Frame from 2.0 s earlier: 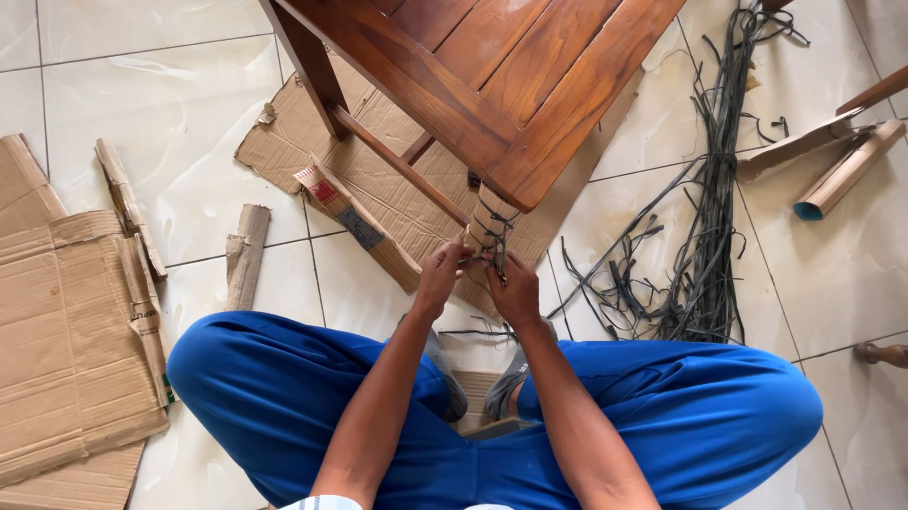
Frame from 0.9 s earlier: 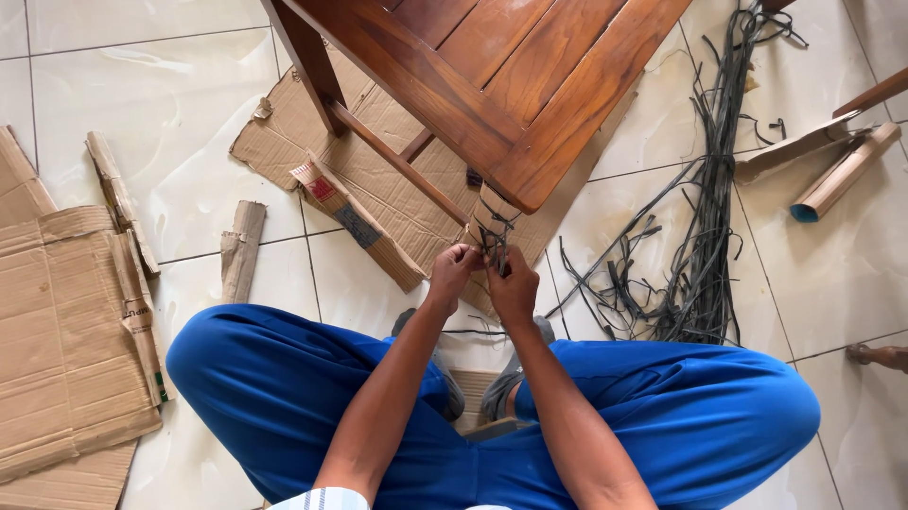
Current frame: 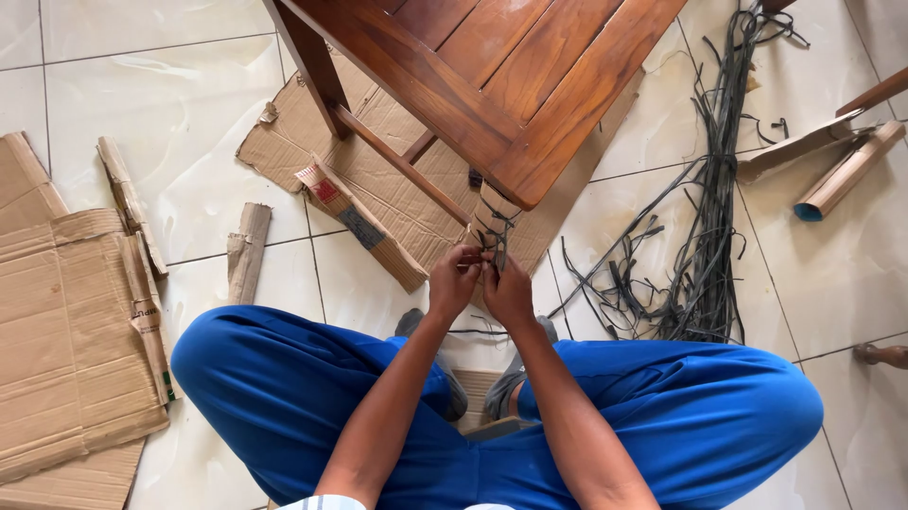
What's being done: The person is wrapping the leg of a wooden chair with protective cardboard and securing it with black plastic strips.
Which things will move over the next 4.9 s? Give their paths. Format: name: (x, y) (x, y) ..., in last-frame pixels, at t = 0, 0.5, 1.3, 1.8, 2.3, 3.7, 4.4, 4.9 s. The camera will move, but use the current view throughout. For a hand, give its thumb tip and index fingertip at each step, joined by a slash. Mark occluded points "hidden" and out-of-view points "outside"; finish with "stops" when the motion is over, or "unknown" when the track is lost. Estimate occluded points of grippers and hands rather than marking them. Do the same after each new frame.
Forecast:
left hand: (479, 266)/(481, 250) (478, 261)/(476, 257) (475, 260)/(474, 257) (478, 258)/(477, 255) (478, 277)/(478, 271) (472, 317)/(472, 313) stops
right hand: (488, 266)/(482, 259) (490, 268)/(490, 260) (503, 250)/(498, 251) (502, 248)/(498, 253) (544, 227)/(520, 223) (557, 294)/(555, 278) (549, 298)/(555, 293) (539, 295)/(545, 292)

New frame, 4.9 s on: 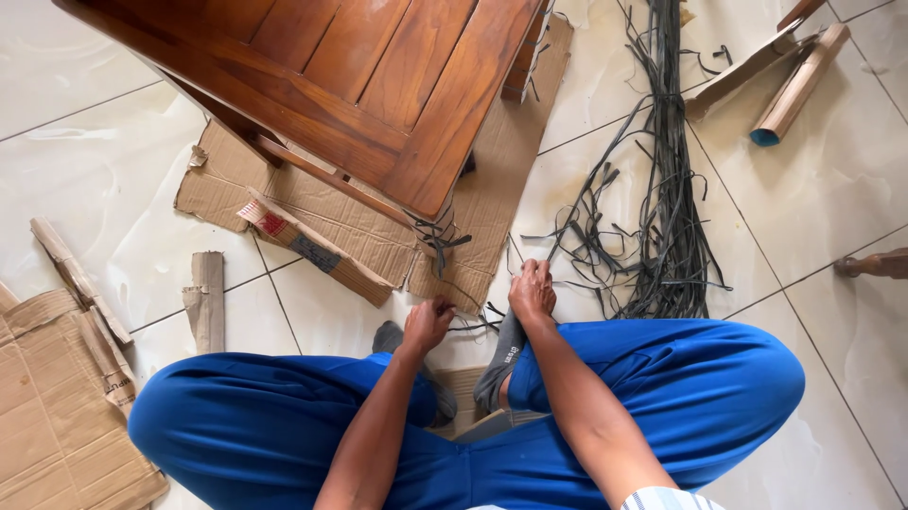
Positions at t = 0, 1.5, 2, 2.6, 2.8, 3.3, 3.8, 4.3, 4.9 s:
loose tangle of black plastic strips: (590, 234) (577, 196) (583, 174) (573, 148) (576, 143) (584, 181) (565, 251) (545, 265) (523, 260)
left hand: (455, 312)/(451, 311) (455, 311)/(453, 308) (462, 309)/(458, 307) (501, 311)/(497, 273) (504, 316)/(500, 275) (503, 314)/(501, 274) (498, 307)/(499, 283) (473, 310)/(474, 299) (447, 311)/(450, 296)
right hand: (517, 278)/(523, 272) (498, 288)/(496, 273) (507, 273)/(504, 255) (558, 189)/(579, 168) (562, 154)/(585, 125) (567, 190)/(581, 172) (547, 274)/(561, 256) (530, 293)/(528, 295) (503, 276)/(500, 274)

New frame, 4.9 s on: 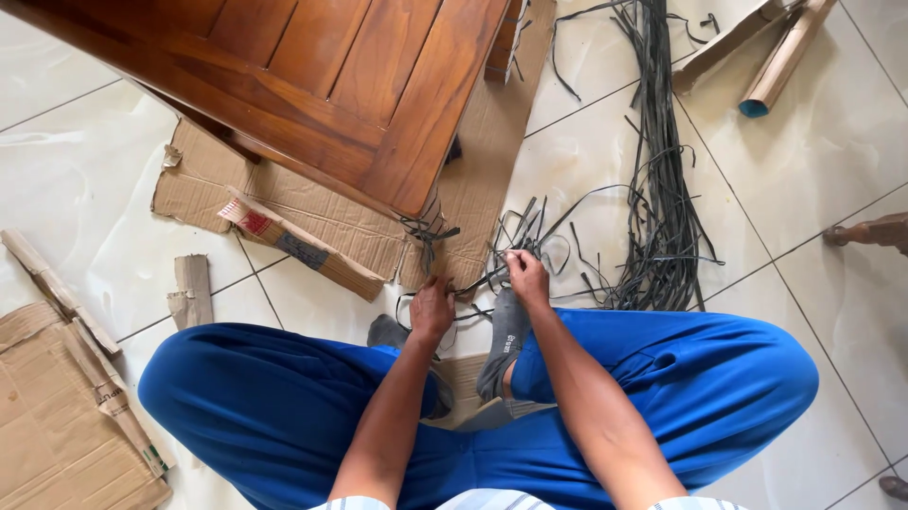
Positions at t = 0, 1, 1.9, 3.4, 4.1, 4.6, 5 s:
thin black plastic strip: hidden hidden (459, 287) (316, 253) (385, 245) (406, 254) (415, 255)
loose tangle of black plastic strips: (525, 241) (516, 245) (513, 258) (509, 248) (500, 244) stops
left hand: (450, 295)/(452, 280) (456, 292)/(456, 289) (441, 274)/(439, 280) (316, 243)/(323, 238) (380, 247)/(398, 245) (386, 252)/(401, 246) (423, 264)/(423, 259)
right hand: (505, 257)/(501, 256) (475, 288)/(475, 290) (471, 296)/(472, 283) (498, 277)/(488, 256) (453, 269)/(449, 258) (458, 268)/(455, 267) (486, 263)/(482, 258)

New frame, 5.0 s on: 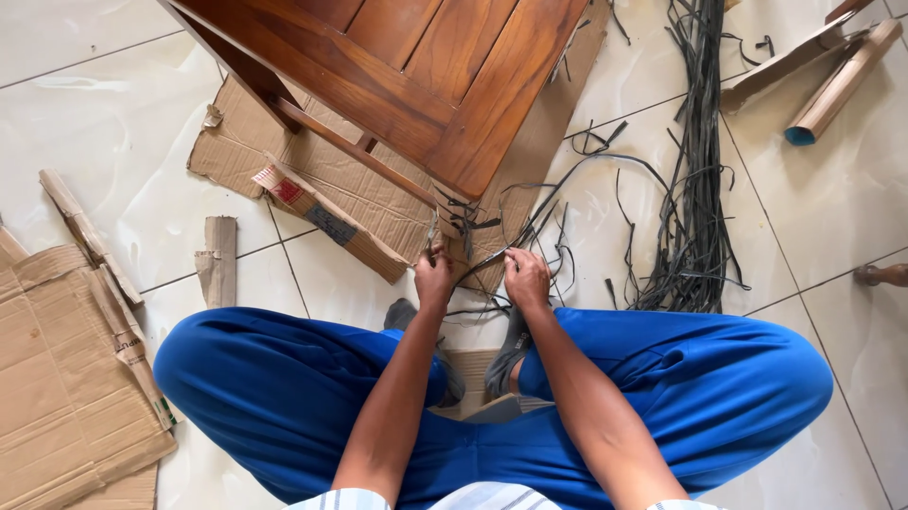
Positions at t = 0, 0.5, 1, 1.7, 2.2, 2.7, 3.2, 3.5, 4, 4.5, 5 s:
thin black plastic strip: (437, 244) (512, 219) (487, 198) (439, 221) (452, 226) (462, 246) (462, 257) (463, 256) (465, 246) (471, 250) (466, 258)
left hand: (445, 253)/(444, 248) (491, 318)/(500, 296) (433, 223)/(431, 212) (435, 214)/(439, 195) (429, 230)/(427, 230) (445, 246)/(445, 244) (457, 251)/(455, 250) (458, 252)/(456, 250) (456, 242)/(453, 239) (463, 249)/(459, 249) (469, 256)/(467, 252)
right hand: (507, 258)/(503, 252) (523, 224)/(521, 215) (500, 201)/(494, 192) (473, 193)/(471, 192) (476, 206)/(484, 208) (481, 242)/(479, 235) (473, 262)/(474, 261) (472, 264)/(468, 260) (485, 247)/(475, 239) (492, 253)/(482, 243) (463, 274)/(466, 274)

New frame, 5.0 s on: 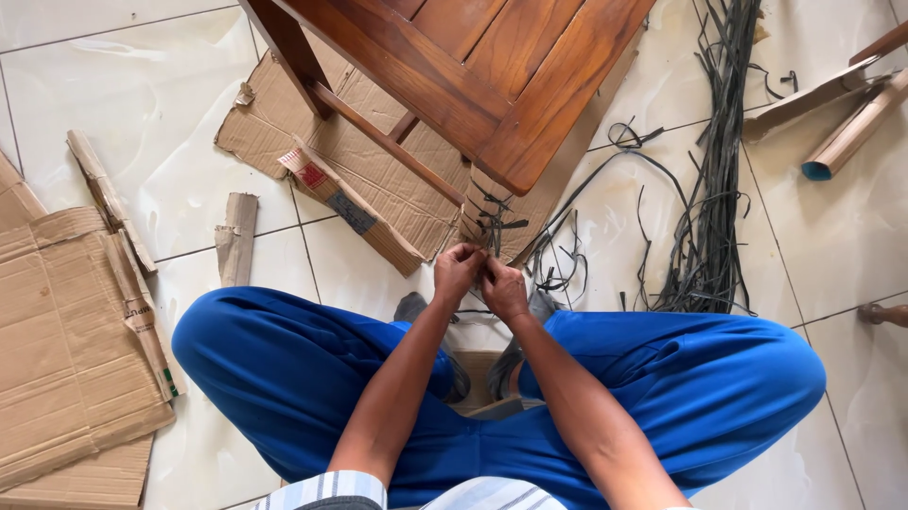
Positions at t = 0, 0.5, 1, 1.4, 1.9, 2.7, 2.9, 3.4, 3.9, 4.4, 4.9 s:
thin black plastic strip: (484, 258) (488, 258) (482, 257) (475, 254) (477, 249) (475, 248) (475, 249) (483, 238) stops
left hand: (487, 256)/(485, 252) (484, 257)/(480, 253) (482, 264)/(482, 254) (472, 262)/(472, 258) (457, 231)/(469, 234) (471, 258)/(475, 243) (470, 253)/(471, 246) (462, 241)/(460, 242) (461, 240)/(459, 240) (463, 248)/(471, 241) (473, 251)/(475, 248)
right hand: (480, 273)/(483, 273) (502, 252)/(500, 249) (487, 244)/(490, 245) (483, 254)/(479, 253) (480, 247)/(483, 251) (482, 250)/(479, 247) (482, 254)/(477, 250) (506, 239)/(507, 238) (508, 235)/(513, 234) (499, 247)/(494, 236) (488, 241)/(486, 241)

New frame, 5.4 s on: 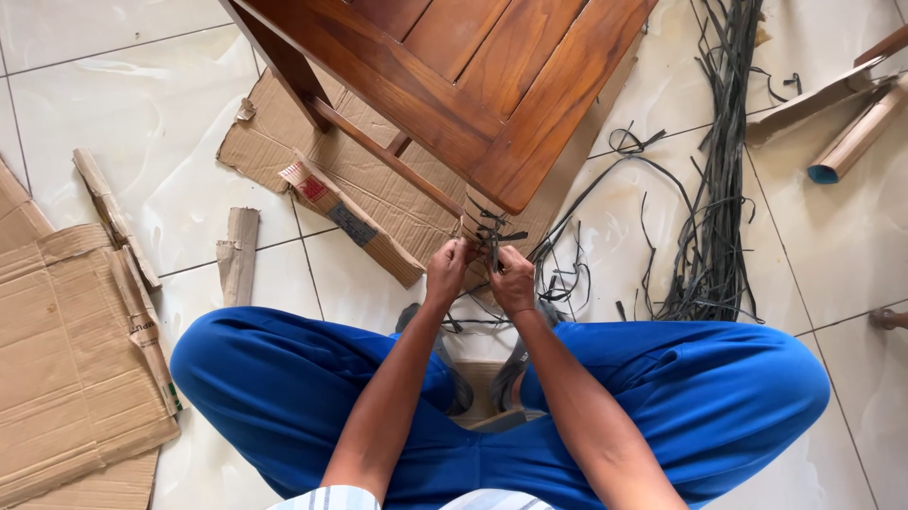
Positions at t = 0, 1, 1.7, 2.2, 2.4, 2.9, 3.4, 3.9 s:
left hand: (467, 240)/(474, 254) (476, 247)/(476, 249) (472, 249)/(475, 253) (478, 260)/(479, 249) (473, 257)/(476, 248) (467, 247)/(469, 242) (471, 258)/(468, 250) (485, 286)/(481, 282)
right hand: (487, 254)/(485, 255) (488, 249)/(491, 250) (486, 256)/(482, 253) (482, 257)/(481, 253) (484, 255)/(484, 253) (501, 248)/(506, 251) (495, 269)/(499, 268) (548, 265)/(551, 265)

